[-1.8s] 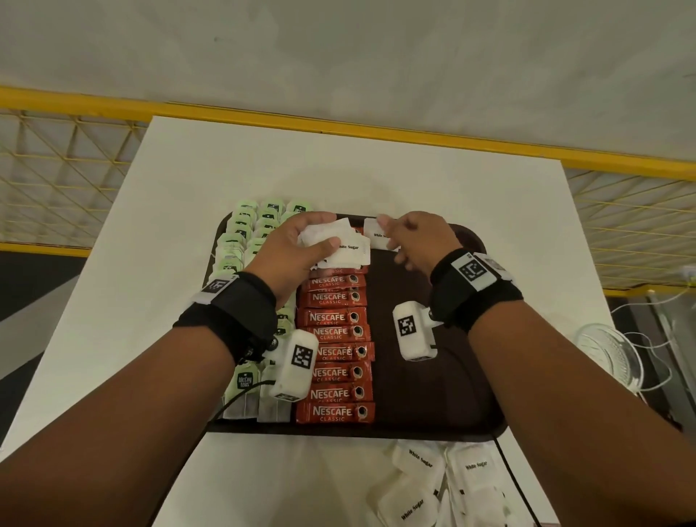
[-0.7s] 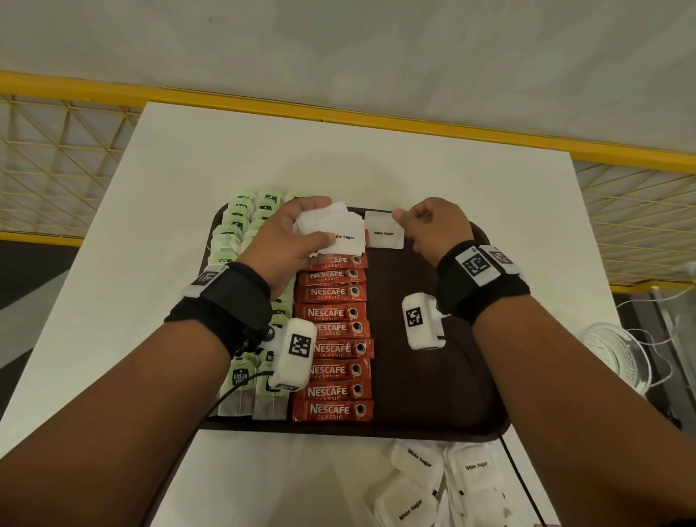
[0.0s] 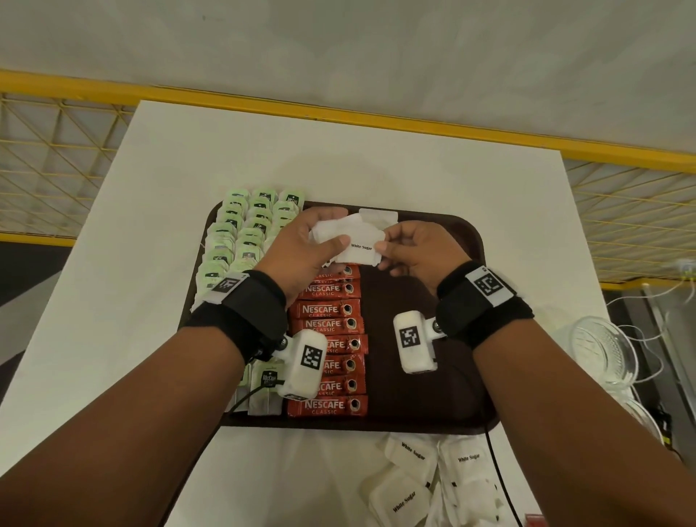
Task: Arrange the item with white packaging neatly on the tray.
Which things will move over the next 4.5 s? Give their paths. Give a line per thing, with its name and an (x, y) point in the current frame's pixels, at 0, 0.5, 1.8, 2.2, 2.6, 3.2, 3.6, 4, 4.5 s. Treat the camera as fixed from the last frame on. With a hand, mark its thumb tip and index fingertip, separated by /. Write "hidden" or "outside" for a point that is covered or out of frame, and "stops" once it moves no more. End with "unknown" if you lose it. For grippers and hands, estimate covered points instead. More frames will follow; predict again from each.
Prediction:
stack of white sugar packets: (346, 236) (322, 227) (330, 244) (331, 245) (330, 247) hidden hidden hidden hidden
white sugar packet: (362, 246) (380, 240) (378, 242) hidden hidden hidden hidden hidden hidden
white sugar packet: hidden hidden hidden hidden hidden (327, 255) (326, 259) (360, 262) (377, 265)
left hand: (346, 237)/(343, 213) (319, 226)/(315, 204) (319, 244)/(332, 220) (333, 243)/(339, 220) (323, 245)/(330, 224) (319, 249)/(328, 235) (327, 252)/(326, 244) (347, 266)/(345, 243) (322, 264)/(320, 250)
right hand: (377, 246)/(379, 243) (395, 237)/(399, 234) (386, 227)/(402, 237) (386, 243)/(390, 241) (389, 247)/(399, 252) (391, 257)/(396, 255) (388, 247)/(404, 252) (372, 262)/(373, 259) (385, 261)/(398, 269)

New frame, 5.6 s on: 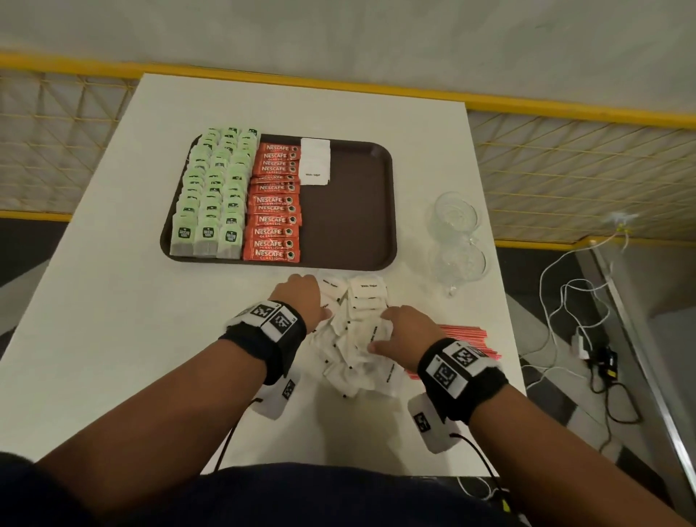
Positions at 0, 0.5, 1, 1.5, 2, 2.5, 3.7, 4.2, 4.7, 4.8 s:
stack of white sugar packets: hidden (325, 303) (310, 293) (312, 267) (266, 205) (246, 183) (261, 176) (268, 181) stops
white sugar packet: hidden hidden (368, 323) (326, 294) (298, 214) (317, 184) hidden hidden hidden hidden
left hand: (331, 308)/(308, 289) (333, 322)/(314, 301) (319, 303)/(309, 285) (327, 272)/(326, 259) (282, 206)/(281, 194) (251, 185)/(256, 171) (262, 175)/(265, 171) (270, 187)/(266, 172) (275, 176)/(271, 165) (272, 179)/(269, 165)
right hand: (366, 346)/(381, 318) (361, 347)/(379, 330) (357, 336)/(365, 320) (326, 293)/(331, 271) (304, 224)/(307, 224) (322, 185)/(330, 186) (325, 179)/(332, 181) (316, 167)/(330, 174) (327, 190)/(333, 187) (329, 192)/(335, 189)

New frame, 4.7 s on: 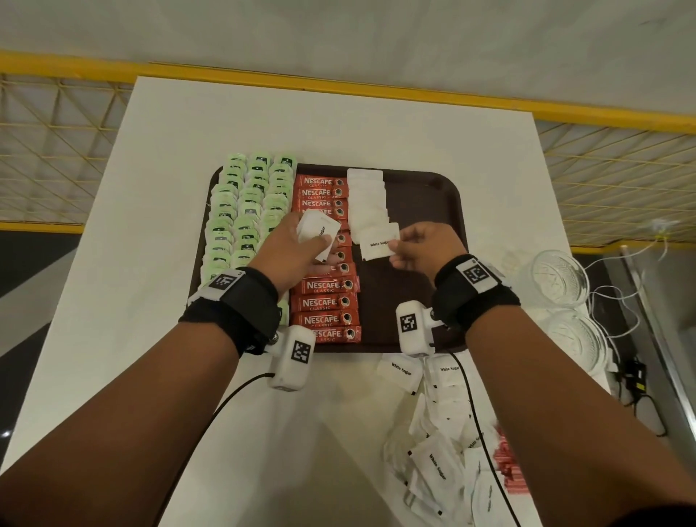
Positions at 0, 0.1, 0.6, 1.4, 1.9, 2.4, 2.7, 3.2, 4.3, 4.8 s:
white sugar packet: hidden hidden hidden (311, 237) (344, 250) (371, 256) stops
stack of white sugar packets: hidden hidden hidden hidden hidden hidden hidden hidden (419, 453) (396, 420)
white sugar packet: hidden hidden hidden hidden hidden hidden hidden hidden (486, 476) (509, 457)
left hand: (330, 236)/(321, 217) (325, 239)/(318, 217) (323, 252)/(312, 224) (314, 235)/(313, 224) (340, 259)/(337, 227) (338, 248)/(335, 230) (355, 265)/(354, 255) (424, 425)/(399, 406) (434, 477)/(402, 453) (406, 437)/(398, 412)
right hand: (388, 245)/(394, 239) (389, 245)/(395, 240) (380, 225)/(394, 231) (380, 244)/(389, 248) (360, 244)/(362, 241) (382, 257)/(392, 261) (401, 262)/(416, 269) (475, 469)/(469, 438) (491, 484)/(490, 465) (494, 458)/(513, 459)

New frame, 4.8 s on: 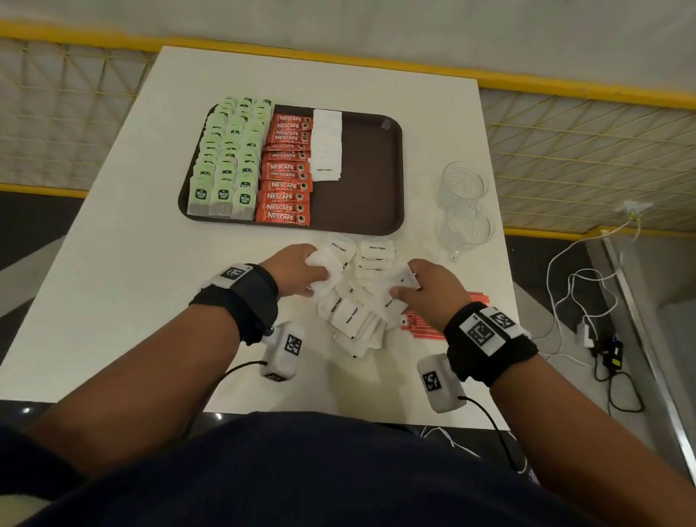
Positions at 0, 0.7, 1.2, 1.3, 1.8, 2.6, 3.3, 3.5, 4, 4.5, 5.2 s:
stack of white sugar packets: (324, 266) (294, 183) (278, 148) (276, 146) (265, 150) (277, 160) (285, 161) (276, 164) (278, 172) hidden hidden
white sugar packet: (402, 286) (320, 200) (309, 166) (315, 169) (326, 175) hidden hidden hidden hidden hidden hidden
white sugar packet: hidden hidden hidden hidden (282, 157) (331, 183) hidden hidden hidden hidden hidden
white sugar packet: hidden hidden hidden hidden hidden hidden (310, 171) (332, 183) (328, 190) hidden hidden
white sugar packet: hidden hidden hidden hidden hidden hidden hidden hidden hidden (313, 177) (326, 196)
left hand: (329, 275)/(328, 265) (311, 197)/(307, 177) (296, 160)/(292, 146) (293, 154)/(286, 143) (273, 156)/(267, 144) (280, 159)/(283, 152) (296, 161)/(299, 158) (282, 157)/(287, 158) (278, 171)/(285, 166) (291, 168)/(294, 167) (276, 175)/(288, 172)
right hand: (392, 287)/(405, 287) (320, 198)/(330, 196) (310, 173)/(321, 167) (316, 171)/(326, 168) (331, 176)/(340, 172) (335, 179)/(342, 177) (310, 171)/(315, 170) (335, 181)/(339, 178) (330, 183)/(347, 180) (322, 178)/(328, 174) (336, 197)/(347, 199)

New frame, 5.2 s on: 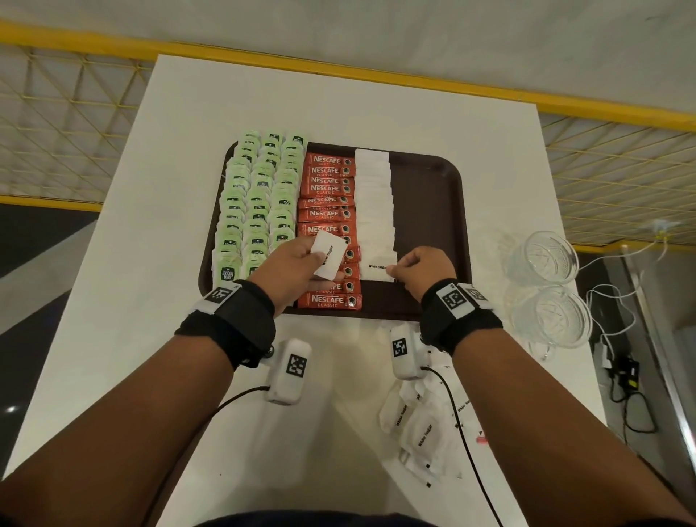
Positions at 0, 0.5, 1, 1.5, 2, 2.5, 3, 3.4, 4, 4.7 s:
white sugar packet: (327, 254) (326, 255) (330, 257) (385, 266) (382, 274) (386, 280) (386, 280) (386, 280) hidden hidden
stack of white sugar packets: hidden hidden hidden hidden hidden hidden (427, 428) (430, 389) (357, 300) (317, 280)
white sugar packet: hidden hidden hidden hidden hidden hidden hidden hidden (388, 302) (377, 275)
left hand: (323, 253)/(334, 244) (321, 252)/(330, 243) (318, 262)/(329, 249) (340, 255)/(346, 247) (357, 270)/(360, 267) (417, 393)/(393, 386) (425, 432)/(413, 412) (428, 373)/(417, 373) (365, 300)/(360, 281) (317, 286)/(318, 260)
right hand: (387, 266)/(400, 268) (384, 256)/(396, 256) (387, 238)/(400, 239) (394, 266)/(400, 263) (395, 267)/(411, 274) (448, 412)/(465, 404) (429, 446)/(445, 420) (431, 408)/(451, 388) (391, 305)/(406, 301) (383, 275)/(397, 272)

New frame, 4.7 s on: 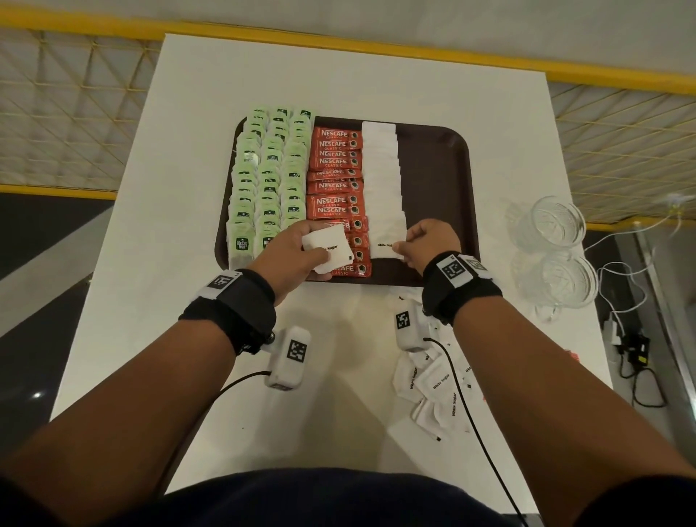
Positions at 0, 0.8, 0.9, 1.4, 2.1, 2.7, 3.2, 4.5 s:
white sugar packet: hidden hidden hidden (362, 258) (387, 260) hidden hidden hidden
white sugar packet: hidden hidden hidden hidden (347, 251) (392, 264) stops
left hand: (329, 253)/(329, 228) (341, 254)/(333, 230) (335, 254)/(329, 232) (348, 260)/(338, 241) (341, 250)/(336, 241) (352, 249)/(353, 243) (378, 278)/(378, 279) (443, 359)/(417, 332)
right hand: (392, 244)/(406, 241) (409, 250)/(416, 249) (404, 249)/(411, 248) (378, 242)/(387, 249) (393, 249)/(407, 246) (405, 258)/(412, 256) (445, 274)/(454, 278) (444, 331)/(447, 310)

